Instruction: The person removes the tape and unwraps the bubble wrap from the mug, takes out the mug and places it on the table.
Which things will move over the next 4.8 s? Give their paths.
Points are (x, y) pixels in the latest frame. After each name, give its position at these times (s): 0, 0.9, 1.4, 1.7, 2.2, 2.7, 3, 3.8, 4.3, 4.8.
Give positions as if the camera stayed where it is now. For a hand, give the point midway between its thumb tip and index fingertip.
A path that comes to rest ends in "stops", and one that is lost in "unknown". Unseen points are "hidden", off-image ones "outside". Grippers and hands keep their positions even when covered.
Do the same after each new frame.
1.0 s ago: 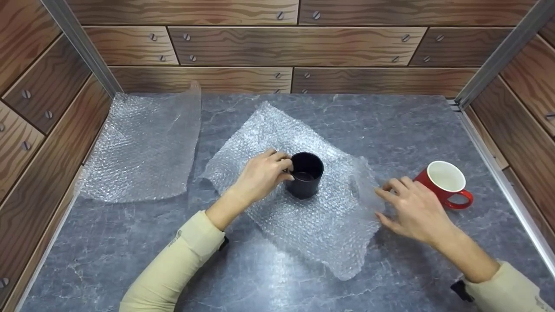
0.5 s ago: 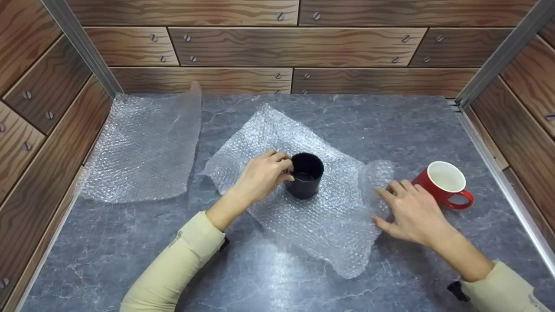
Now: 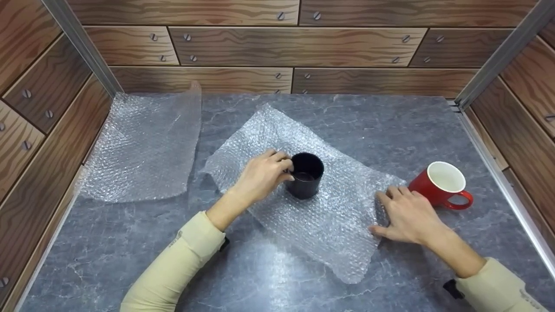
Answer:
left hand: (301, 178) (301, 178) (301, 178) (301, 178) (301, 178) (301, 177) (301, 177) (296, 178) (289, 193) (288, 209)
right hand: (379, 213) (377, 215) (372, 205) (360, 193) (336, 181) (320, 174) (313, 173) stops

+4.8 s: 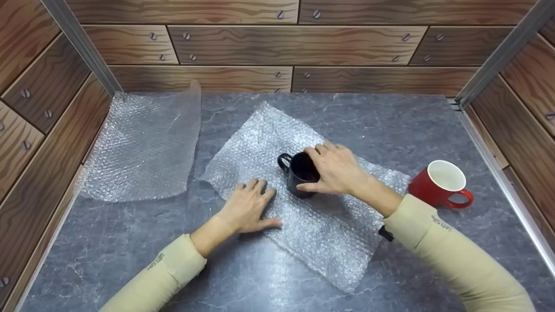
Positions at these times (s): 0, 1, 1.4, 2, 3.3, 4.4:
black mug: (301, 175) (324, 161) (341, 153) (369, 150) (411, 147) (414, 166)
clear bubble wrap sheet: (303, 193) (298, 182) (294, 175) (293, 168) (288, 153) (286, 152)
left hand: (287, 209) (287, 208) (287, 203) (289, 197) (288, 182) (287, 182)
right hand: (310, 173) (331, 161) (348, 151) (379, 148) (419, 144) (426, 165)

